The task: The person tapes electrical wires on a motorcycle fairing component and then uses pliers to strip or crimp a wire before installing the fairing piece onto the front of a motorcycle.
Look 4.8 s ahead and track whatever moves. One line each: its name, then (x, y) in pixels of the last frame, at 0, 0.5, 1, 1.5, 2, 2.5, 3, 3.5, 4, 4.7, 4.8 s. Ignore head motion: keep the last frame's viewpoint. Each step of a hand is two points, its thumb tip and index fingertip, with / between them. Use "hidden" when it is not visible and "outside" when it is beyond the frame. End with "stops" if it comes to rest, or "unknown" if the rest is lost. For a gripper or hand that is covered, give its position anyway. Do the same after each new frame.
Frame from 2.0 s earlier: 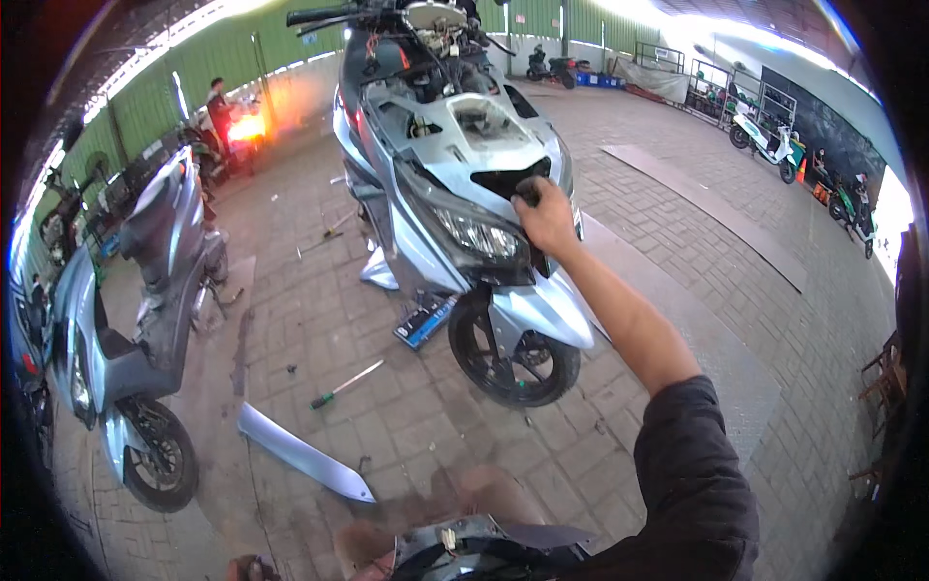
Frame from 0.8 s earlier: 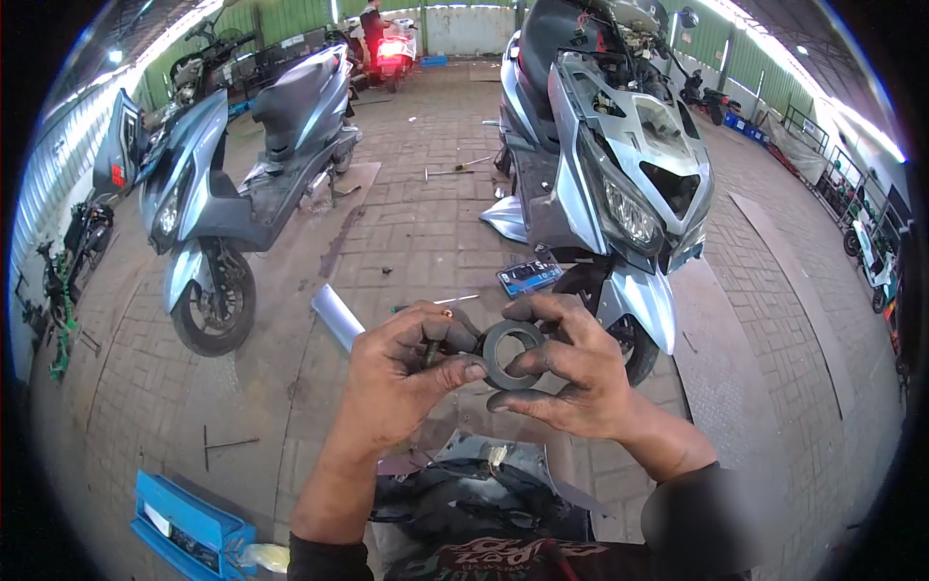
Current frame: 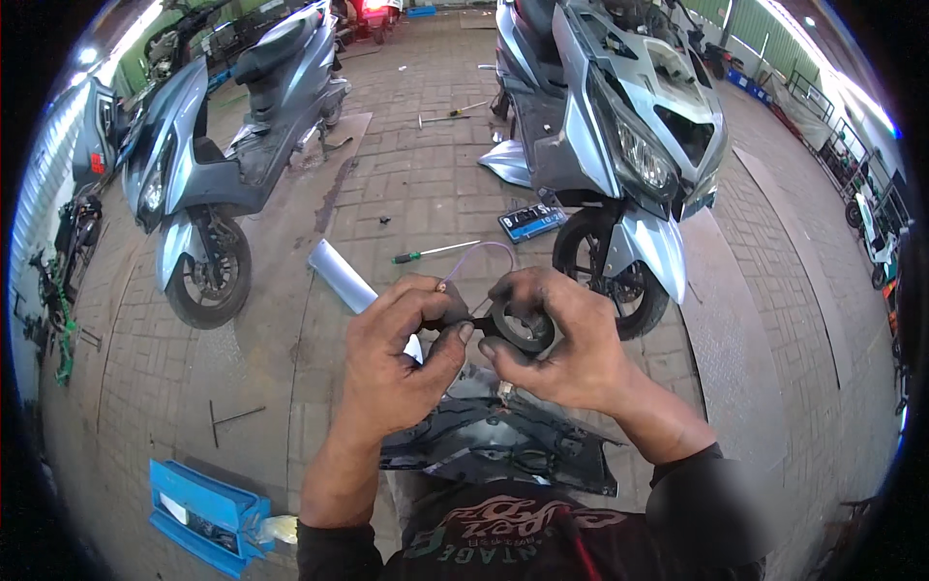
roll of black electrical tape: (520, 324) (480, 326) (461, 316) (464, 313) (471, 318) (434, 288) (412, 274) (430, 326) (410, 310) (403, 298) (404, 299)
thin purple wire: (476, 245) (474, 260) (473, 273) (464, 269) (456, 288) (465, 290) (435, 288) (406, 286) (364, 314) (422, 321) (419, 321)
left hand: (465, 338)/(458, 313) (428, 324)/(443, 288) (406, 314)/(419, 291) (418, 326)/(413, 290) (418, 328)/(418, 300) (427, 323)/(425, 317) (418, 332)/(415, 309) (392, 335)/(395, 323) (400, 333)/(389, 316) (403, 346)/(401, 328) (398, 348)/(396, 329)
right hand: (503, 346)/(514, 315) (466, 342)/(465, 313) (451, 325)/(479, 294) (444, 323)/(476, 275) (444, 334)/(470, 288) (444, 331)/(456, 304) (424, 299)/(415, 274) (433, 349)/(443, 314) (426, 338)/(425, 315) (414, 303)/(406, 304) (418, 296)/(406, 299)

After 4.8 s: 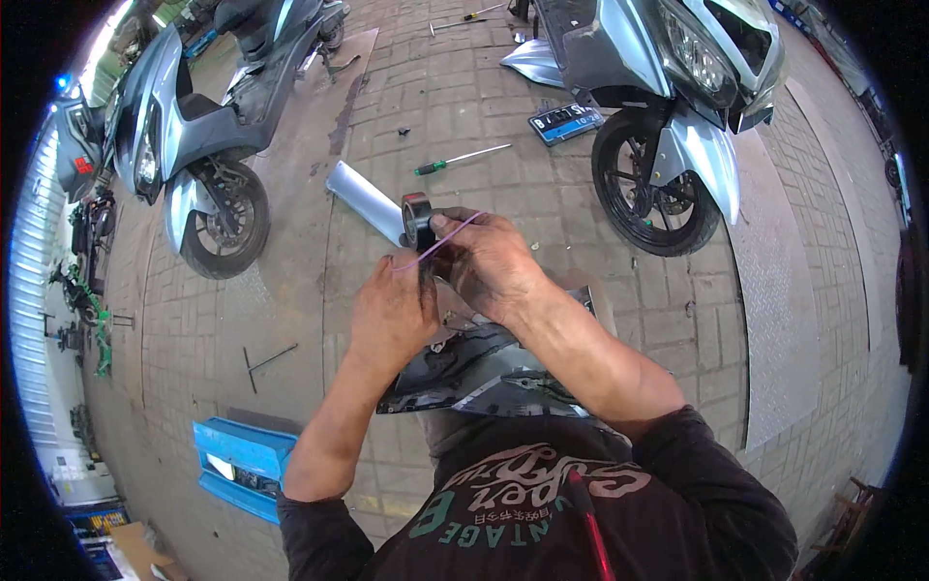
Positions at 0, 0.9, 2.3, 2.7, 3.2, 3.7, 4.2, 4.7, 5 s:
roll of black electrical tape: (418, 222) (429, 248) (425, 243) (412, 220) (439, 223) (471, 224) (457, 256) (445, 250) (473, 371)
thin purple wire: (440, 244) (469, 238) (461, 209) (489, 283) (489, 251) (536, 257) (523, 270) (503, 202) (348, 212)
left hand: (418, 278)/(413, 256) (413, 267)/(414, 270) (409, 266)/(407, 257) (402, 270)/(406, 249) (423, 266)/(420, 251) (432, 246)/(428, 244) (421, 248)/(419, 239) (409, 235)/(408, 230) (342, 236)/(336, 228)
right hand: (435, 217)/(421, 222) (438, 281)/(445, 241) (437, 277)/(445, 246) (414, 250)/(424, 205) (437, 215)/(430, 214) (439, 245)/(464, 242) (442, 267)/(448, 229) (433, 254)/(434, 235) (470, 382)/(468, 358)

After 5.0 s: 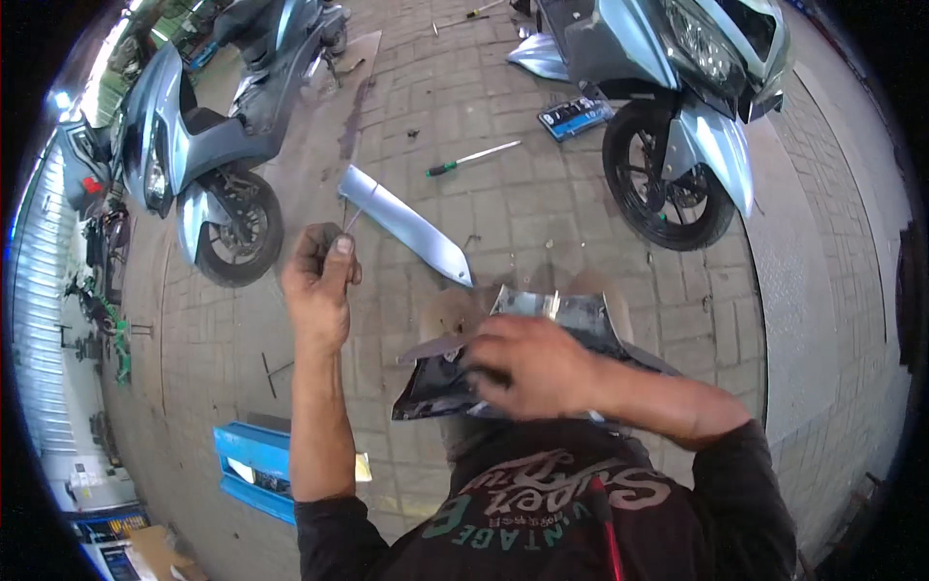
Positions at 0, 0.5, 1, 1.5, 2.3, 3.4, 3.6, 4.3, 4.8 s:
roll of black electrical tape: (486, 375) hidden hidden hidden (557, 349) stops
thin purple wire: (356, 218) (348, 251) (399, 251) (528, 337) (583, 397) (437, 303) (432, 300) (443, 277) (469, 291)
green-handled long-nose pliers: hidden hidden hidden hidden (585, 378) (585, 378) (580, 378) (564, 378) (595, 356)
left hand: (351, 242)/(344, 234) (367, 243)/(356, 236) (401, 254)/(419, 256) (509, 346)/(506, 334) (518, 415)/(521, 402) (438, 321)/(446, 307) (430, 316)/(440, 301) (440, 295)/(442, 287) (456, 304)/(456, 300)
right hand: (483, 387)/(481, 362) (532, 385)/(526, 370) (513, 395)/(510, 367) (545, 344)/(536, 313) (648, 315)/(667, 265) (570, 397)/(573, 378) (572, 390)/(571, 374) (565, 395)/(577, 370) (562, 392)/(576, 376)

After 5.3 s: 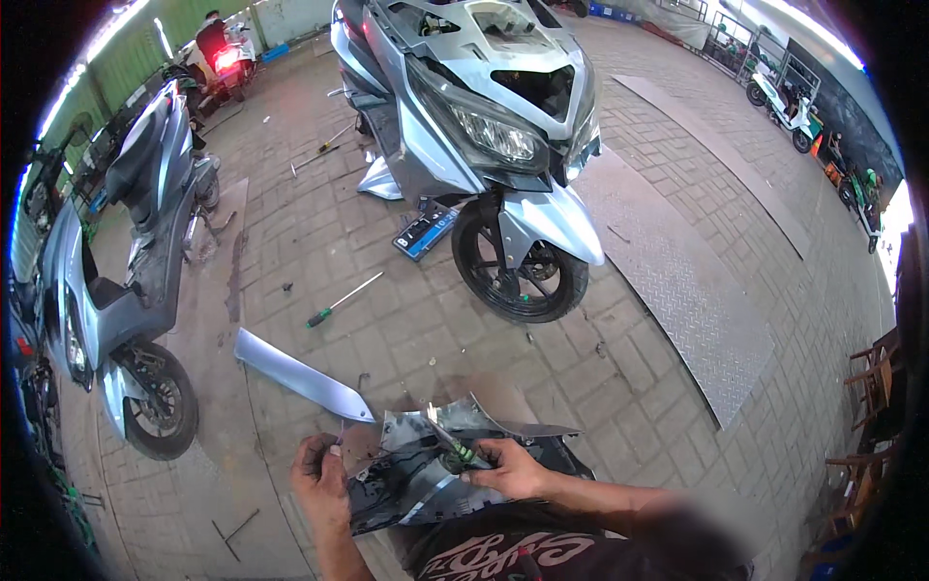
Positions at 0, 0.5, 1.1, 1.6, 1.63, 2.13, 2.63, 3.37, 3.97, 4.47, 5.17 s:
thin purple wire: hidden hidden (403, 441) (400, 433) (401, 433) (362, 433) (332, 434) (389, 446) (389, 428) (390, 434) (395, 442)
green-handled long-nose pliers: (463, 452) (461, 435) (419, 450) (448, 409) (452, 405) (413, 463) (390, 461) (360, 435) (378, 388) (365, 403) (390, 395)
left hand: (336, 450)/(336, 443) (363, 441)/(364, 435) (389, 457)/(391, 449) (368, 462)/(384, 453) (369, 463)/(385, 453) (363, 445)/(381, 432) (350, 455)/(348, 420) (382, 474)/(400, 466) (361, 451)/(384, 452) (358, 455)/(378, 454) (372, 485)/(374, 469)
right hand: (463, 478)/(460, 463) (477, 465)/(474, 445) (447, 469)/(448, 451) (473, 416)/(475, 407) (475, 413)/(477, 404) (459, 451)/(459, 429) (439, 470)/(442, 448) (405, 428)/(404, 399) (417, 388)/(413, 373) (415, 409)/(412, 397) (427, 400)/(422, 374)

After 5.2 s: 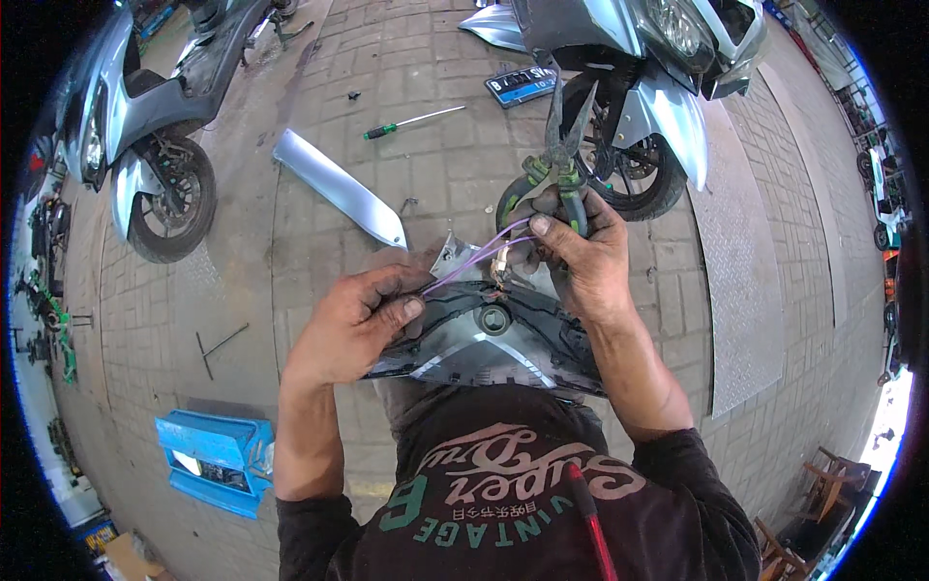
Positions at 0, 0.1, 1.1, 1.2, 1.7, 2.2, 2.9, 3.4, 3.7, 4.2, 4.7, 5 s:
thin purple wire: (473, 260) (474, 258) (466, 254) (468, 252) (463, 245) (449, 243) (387, 196) (364, 204) (367, 217) (391, 250) stops
green-handled long-nose pliers: (556, 171) (562, 172) (570, 160) (571, 158) (563, 158) (547, 149) (493, 265) (507, 255) (464, 294) (471, 230) (479, 224) (479, 232)
left hand: (422, 308)/(428, 289) (418, 307)/(418, 284) (386, 292)/(404, 288) (404, 303)/(412, 288) (408, 289)/(394, 271) (384, 282)/(385, 272) (335, 262)/(340, 252) (307, 276)/(309, 258) (311, 277)/(310, 258) (329, 294)/(321, 271) (325, 310)/(322, 285) (341, 305)/(334, 284)
right hand: (536, 221)/(536, 191) (536, 223)/(539, 199) (533, 219)/(547, 198) (534, 218)/(548, 197) (533, 213)/(545, 193) (523, 206)/(524, 186) (518, 316)/(474, 280) (516, 303)/(487, 277) (514, 335)/(461, 307) (529, 276)/(471, 271) (535, 272)/(472, 264) (530, 296)/(467, 268)

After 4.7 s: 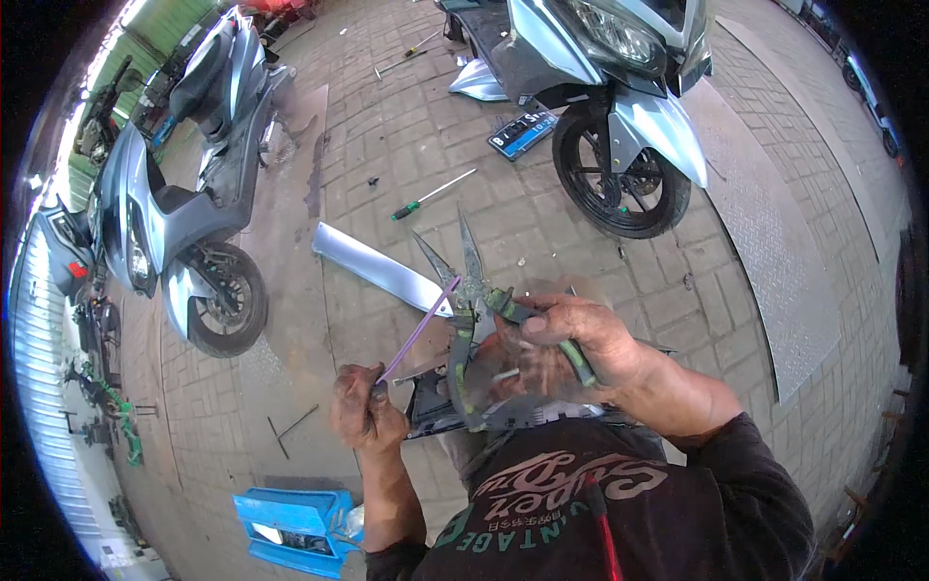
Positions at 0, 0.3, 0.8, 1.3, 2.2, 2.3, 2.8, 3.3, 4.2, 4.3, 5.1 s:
thin purple wire: (417, 333) (421, 329) (415, 340) (405, 345) (458, 349) (470, 350) (543, 348) (528, 367) (474, 334) (477, 335) (482, 350)
green-handled long-nose pliers: (480, 299) (478, 307) (470, 321) (468, 323) (529, 268) (532, 265) (589, 281) (559, 293) (520, 354) (518, 355) (505, 349)
left hand: (379, 385)/(373, 365) (391, 379)/(384, 363) (379, 380)/(379, 370) (365, 389)/(363, 376) (434, 382)/(430, 369) (444, 381)/(439, 368) (502, 414)/(495, 384) (511, 379)/(507, 339) (469, 351)/(458, 331) (475, 352)/(464, 337) (479, 366)/(468, 348)
right hand: (529, 329)/(485, 330) (526, 350)/(478, 336) (495, 373)/(465, 357) (481, 358)/(461, 343) (490, 328)/(497, 291) (496, 316)/(502, 286) (565, 340)/(562, 309) (541, 348)/(541, 313) (524, 390)/(527, 370) stops

